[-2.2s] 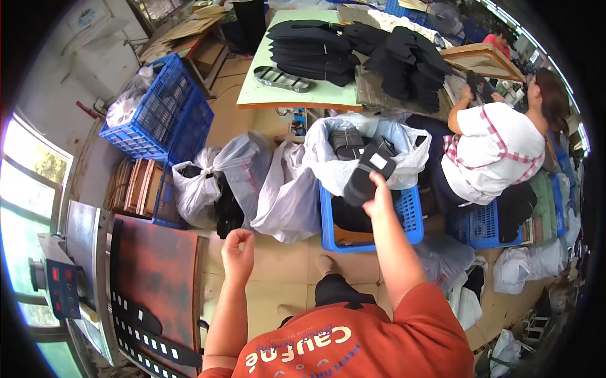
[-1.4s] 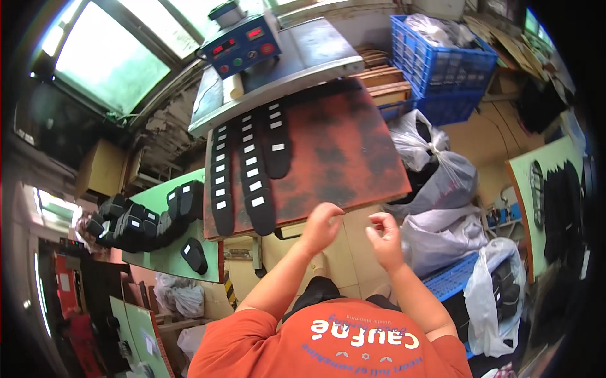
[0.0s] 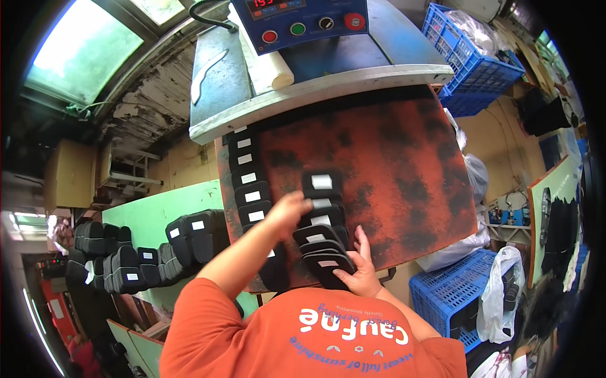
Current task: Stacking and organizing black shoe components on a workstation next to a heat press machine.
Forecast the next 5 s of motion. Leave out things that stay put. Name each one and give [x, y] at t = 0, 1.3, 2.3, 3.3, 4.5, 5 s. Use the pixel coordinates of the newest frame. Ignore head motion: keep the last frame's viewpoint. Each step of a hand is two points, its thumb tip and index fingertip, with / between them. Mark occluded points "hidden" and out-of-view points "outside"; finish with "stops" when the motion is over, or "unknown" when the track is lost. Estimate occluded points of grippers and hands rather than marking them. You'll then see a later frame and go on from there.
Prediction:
banded bundle of black shoe pieces: [324, 253] [326, 233] [342, 217] [357, 215] [394, 250] [463, 278]
left hand: [314, 203]/[316, 199] [315, 231]/[315, 210] [319, 189]/[336, 178] [340, 208]/[327, 184] [303, 244]/[311, 245] [431, 293]/[439, 284]
right hand: [333, 274]/[337, 258] [335, 252]/[341, 215] [350, 246]/[362, 197] [374, 230]/[360, 182] [358, 245]/[336, 226] [463, 293]/[482, 256]

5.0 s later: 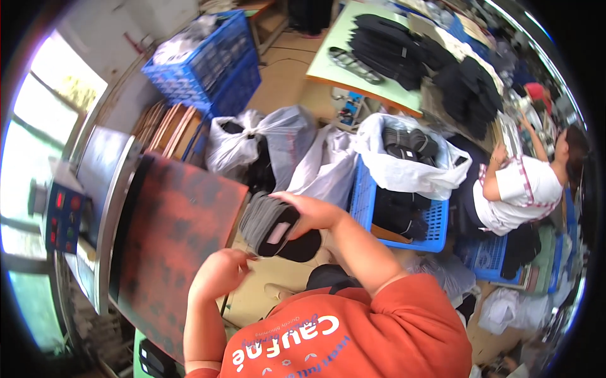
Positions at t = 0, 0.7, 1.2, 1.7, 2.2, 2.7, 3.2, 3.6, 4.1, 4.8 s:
banded bundle of black shoe pieces: [279, 229] [416, 192] [413, 184] hidden hidden hidden hidden hidden hidden hidden
stack of black shoe pieces: [150, 357] [150, 357] [150, 357] [150, 357] [155, 356] [146, 355] [154, 340] [142, 325] [175, 196] [184, 201]
left hand: [250, 277]/[253, 263] [299, 276]/[297, 271] [295, 271]/[293, 266] [274, 301]/[272, 296] [178, 364]/[179, 359] [160, 362]/[163, 354] [161, 340]/[165, 334] [156, 320]/[142, 313] [182, 210]/[179, 210] [167, 185]/[163, 181]
right hand: [288, 240]/[268, 196] [419, 186]/[413, 191] [430, 197]/[446, 211] [324, 150]/[324, 141] [156, 352]/[157, 335] [146, 345]/[149, 342] [159, 328]/[158, 317] [154, 313]/[149, 292] [193, 194]/[188, 187] [202, 206]/[194, 194]

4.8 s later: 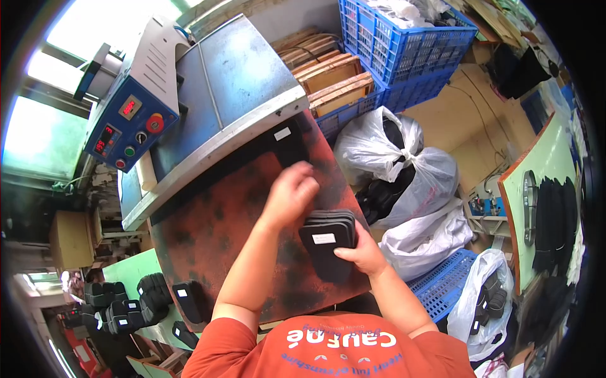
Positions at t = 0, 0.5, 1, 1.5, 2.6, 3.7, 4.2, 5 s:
stack of black shoe pieces: [329, 244] [327, 230] [345, 213] [350, 204] [374, 216] [371, 247] [392, 243] [383, 265]
black labelled shoe piece: hidden hidden [297, 172] [291, 156] stops
black labelled shoe piece: hidden hidden hidden [329, 218] [300, 173] stops
black labelled shoe piece: hidden hidden hidden hidden [314, 202] [308, 190] stops
black labelled shoe piece: hidden hidden hidden hidden hidden [351, 258] [333, 240] [329, 231]
left hand: [311, 183]/[308, 168] [308, 226]/[304, 215] [280, 169]/[276, 171] [312, 199]/[307, 195] [293, 189]/[287, 183] [326, 229]/[323, 225] [307, 226]/[304, 228] [336, 260]/[333, 255]
right hand: [337, 251]/[333, 218] [337, 232]/[337, 205] [373, 209]/[340, 196] [350, 210]/[345, 191] [400, 206]/[375, 199] [376, 248]/[356, 235] [401, 241]/[381, 222] [378, 266]/[367, 247]

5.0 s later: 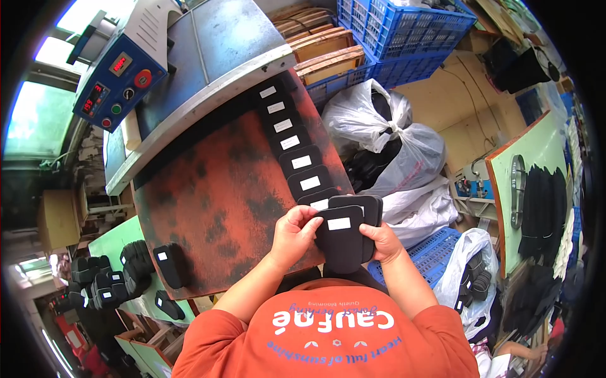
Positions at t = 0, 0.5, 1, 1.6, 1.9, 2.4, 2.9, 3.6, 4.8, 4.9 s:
stack of black shoe pieces: [365, 222] [363, 216] [294, 181] [273, 197] [273, 196] [271, 195] [288, 178] [286, 193] hidden hidden
stack of black shoe pieces: [171, 266] [171, 266] [171, 266] [171, 266] [171, 266] [171, 266] [171, 266] [171, 266] [223, 257] [240, 258]
black labelled shoe piece: [341, 238] [330, 244] [336, 236] [344, 227] stops
black labelled shoe piece: hidden hidden [239, 143] [222, 119] stops
black labelled shoe piece: hidden hidden hidden hidden hidden hidden [242, 158] [233, 147] stops
black labelled shoe piece: hidden hidden hidden hidden hidden hidden hidden [248, 177] [241, 164] [241, 164]
left hand: [318, 219]/[315, 214] [309, 229]/[300, 220] [232, 153]/[230, 158] [228, 149]/[225, 153] [229, 154]/[224, 156] [237, 147]/[224, 142] [232, 152]/[230, 149] [242, 166]/[231, 157] [219, 254]/[213, 239] [243, 256]/[219, 241]
right hand: [361, 227]/[349, 208] [374, 213]/[359, 202] [300, 170]/[281, 166] [287, 180]/[263, 180] [279, 183]/[267, 179] [274, 186]/[265, 180] [321, 159]/[276, 160] [281, 187]/[275, 180] [242, 262]/[236, 245] [250, 257]/[236, 244]

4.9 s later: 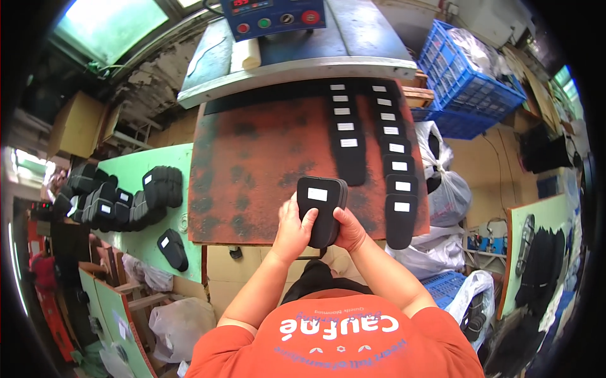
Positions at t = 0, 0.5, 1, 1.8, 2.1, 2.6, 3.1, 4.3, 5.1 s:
stack of black shoe pieces: [320, 210] [378, 216] [392, 213] [385, 218] [401, 220] [384, 225] [400, 234] [386, 214] [326, 141]
black labelled shoe piece: hidden hidden hidden [377, 218] [353, 181] [354, 166] stops
black labelled shoe piece: hidden hidden hidden hidden hidden hidden [376, 224] [355, 180] [355, 180]
black labelled shoe piece: hidden hidden hidden hidden hidden hidden hidden [358, 208] [295, 94]
left hand: [315, 213]/[296, 190] [364, 215]/[357, 207] [366, 247]/[386, 236] [358, 198]/[355, 197] [331, 171]/[330, 173] [364, 203]/[363, 200] [359, 198]/[356, 201] [342, 200]/[339, 197] [290, 116]/[288, 114]
right hand: [336, 209]/[313, 199] [383, 224]/[370, 203] [382, 212]/[377, 201] [393, 224]/[376, 206] [410, 230]/[393, 210] [392, 232]/[377, 213] [391, 238]/[380, 219] [377, 220]/[370, 201] [335, 156]/[327, 144]

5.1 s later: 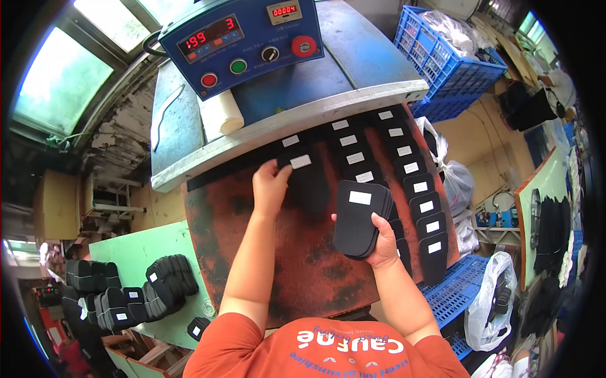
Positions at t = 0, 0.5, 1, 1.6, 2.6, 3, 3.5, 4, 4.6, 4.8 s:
stack of black shoe pieces: [360, 218] [366, 224] [376, 231] [375, 255] [381, 279] hidden hidden hidden hidden hidden
small stack of black shoe pieces: [198, 329] [198, 329] [198, 329] [198, 329] [198, 329] [198, 329] [208, 323] [216, 332] [318, 257] [308, 245]
black labelled shoe piece: [307, 181] [299, 164] stops
black labelled shoe piece: hidden [309, 197] [306, 183] stops
black labelled shoe piece: hidden hidden [314, 216] [314, 203] stops
black labelled shoe piece: hidden hidden hidden hidden hidden hidden hidden hidden [261, 196] [255, 171]
left hand: [291, 169]/[286, 166] [292, 183]/[287, 175] [295, 204]/[290, 194] [309, 229]/[295, 219] [309, 261]/[303, 256] [322, 274]/[317, 267] [210, 325]/[199, 331] [222, 337]/[214, 325] [247, 197]/[248, 196] [241, 172]/[236, 171]
right hand: [363, 219]/[350, 204] [382, 213]/[357, 205] [397, 219]/[364, 216] [403, 241]/[363, 240] [384, 268]/[369, 265] [361, 285]/[368, 260] [366, 289]/[365, 269] [286, 335]/[272, 313] [343, 259]/[309, 234] [324, 251]/[304, 229]

